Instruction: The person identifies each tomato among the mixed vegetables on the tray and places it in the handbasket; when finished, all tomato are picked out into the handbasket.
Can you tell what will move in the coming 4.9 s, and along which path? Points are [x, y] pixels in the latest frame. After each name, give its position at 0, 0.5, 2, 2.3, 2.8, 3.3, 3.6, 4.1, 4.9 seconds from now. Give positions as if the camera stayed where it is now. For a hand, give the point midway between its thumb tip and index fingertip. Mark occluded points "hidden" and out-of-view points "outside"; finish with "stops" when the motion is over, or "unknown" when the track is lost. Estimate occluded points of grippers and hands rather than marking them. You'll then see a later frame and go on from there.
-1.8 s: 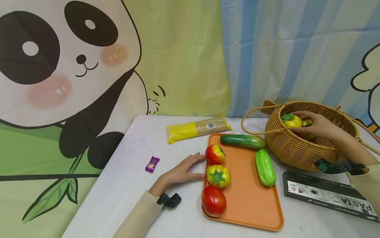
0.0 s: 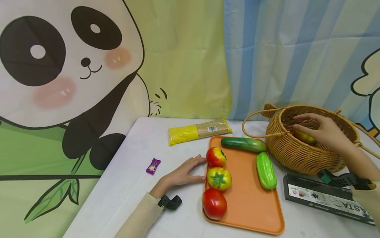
right hand: [295, 123] [295, 125] [262, 140] [250, 147] [237, 155] [226, 168] [223, 172] [219, 180] [222, 181]

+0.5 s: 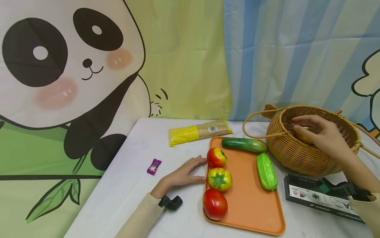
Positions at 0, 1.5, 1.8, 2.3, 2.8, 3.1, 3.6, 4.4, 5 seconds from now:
yellow tomato with green stem: [220, 179] [220, 179] [220, 179] [220, 179] [220, 179] [220, 179] [219, 180] [224, 183] [229, 185]
right hand: [296, 125] [262, 141] [250, 147] [238, 156] [226, 168] [224, 172] [219, 180] [222, 182] [225, 185]

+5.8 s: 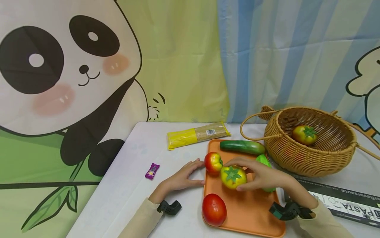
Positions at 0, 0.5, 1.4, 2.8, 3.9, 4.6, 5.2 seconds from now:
yellow tomato with green stem: [233, 177] [238, 170] [255, 156] [289, 129] [298, 121] [296, 127] [296, 128]
right hand: [231, 177] [235, 171] [253, 158] [291, 130] [298, 120] [295, 125] [295, 127]

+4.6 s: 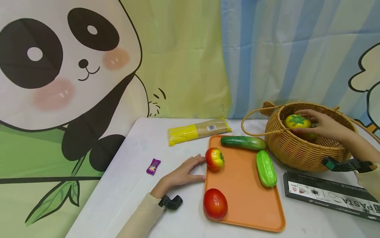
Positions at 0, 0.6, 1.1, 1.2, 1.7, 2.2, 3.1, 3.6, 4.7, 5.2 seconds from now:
yellow tomato with green stem: [297, 123] [298, 125] [306, 128] stops
right hand: [296, 121] [296, 123] [295, 123] [295, 123] [296, 122] [298, 120] [279, 123] [268, 131] [232, 147] [222, 153]

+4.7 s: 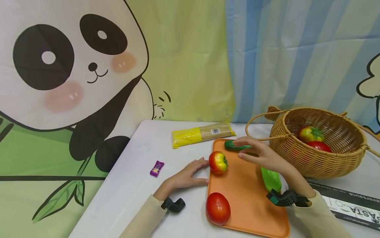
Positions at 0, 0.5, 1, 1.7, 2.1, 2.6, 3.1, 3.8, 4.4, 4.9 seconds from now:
red and yellow tomato: [218, 163] [218, 163] [217, 162] [218, 168] [221, 172] [225, 172] [229, 171] [242, 165] [256, 158] [267, 151]
right hand: [235, 151] [225, 156] [217, 162] [214, 170] [215, 173] [219, 173] [225, 171] [238, 166] [252, 159] [265, 153]

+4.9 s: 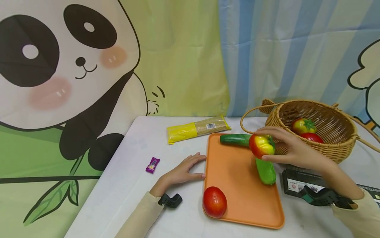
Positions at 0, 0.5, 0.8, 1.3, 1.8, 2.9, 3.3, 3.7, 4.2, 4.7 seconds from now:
red and yellow tomato: [262, 145] [275, 137] [284, 131] [295, 123] [301, 119] [299, 124] [300, 124] stops
right hand: [260, 147] [273, 139] [283, 133] [294, 124] [300, 117] [295, 123] stops

